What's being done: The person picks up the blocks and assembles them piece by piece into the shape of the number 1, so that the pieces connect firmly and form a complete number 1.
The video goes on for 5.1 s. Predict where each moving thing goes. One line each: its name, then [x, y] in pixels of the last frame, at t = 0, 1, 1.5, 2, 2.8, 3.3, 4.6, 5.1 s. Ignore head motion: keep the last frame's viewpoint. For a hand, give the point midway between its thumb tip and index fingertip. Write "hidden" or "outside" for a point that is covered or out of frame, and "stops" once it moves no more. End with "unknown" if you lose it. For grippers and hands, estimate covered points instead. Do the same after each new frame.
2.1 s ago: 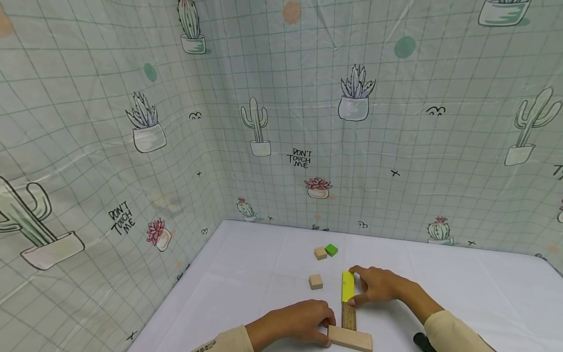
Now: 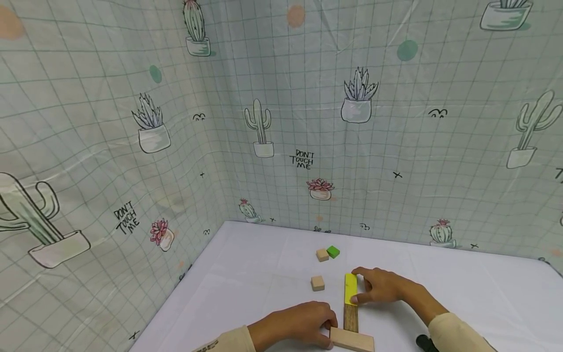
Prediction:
small green cube: [333, 251] [333, 251] [333, 251] [333, 251] [333, 251] [333, 251] [342, 255] [345, 258]
right hand: [352, 286] [347, 266] [341, 257] [337, 255] [336, 256] [335, 254] [347, 258] [349, 260]

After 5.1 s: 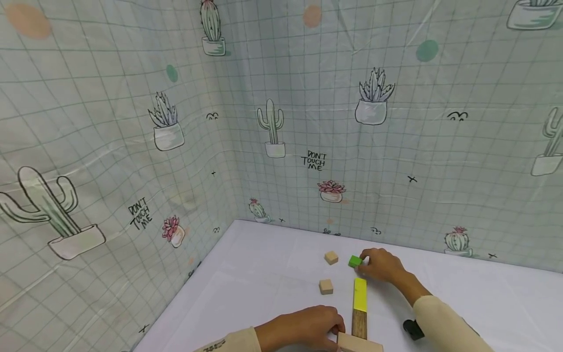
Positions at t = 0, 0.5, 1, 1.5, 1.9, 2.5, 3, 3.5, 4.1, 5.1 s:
small green cube: [355, 262] [358, 263] [364, 267] [366, 270] [368, 273] stops
right hand: [359, 265] [363, 266] [367, 270] [370, 272] [371, 275] stops

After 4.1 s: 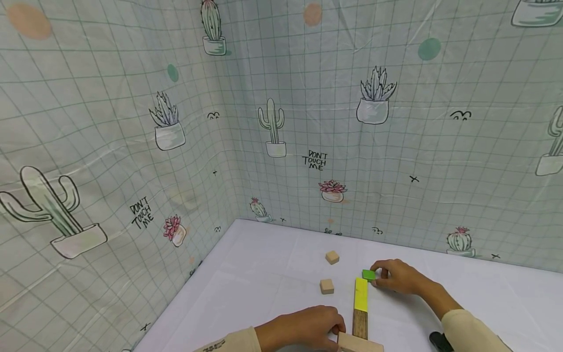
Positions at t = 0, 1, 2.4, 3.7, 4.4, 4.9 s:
left hand: [342, 340] [342, 340] [343, 340] [338, 317] [328, 283] [326, 267]

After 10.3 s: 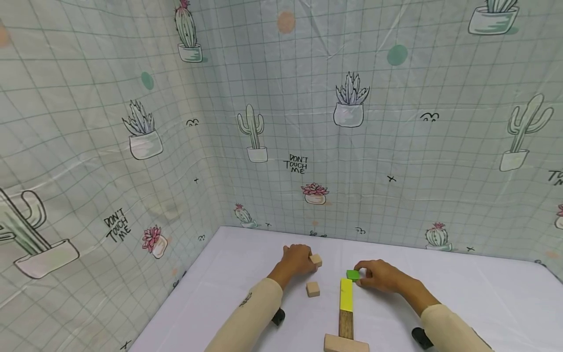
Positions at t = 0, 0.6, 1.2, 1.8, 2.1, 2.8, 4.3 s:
small plain wooden cube: [317, 260] [320, 263] [325, 265] [330, 267] [332, 268] [335, 270] [340, 272]
left hand: [315, 262] [319, 263] [324, 265] [329, 268] [331, 269] [334, 271] [339, 274]

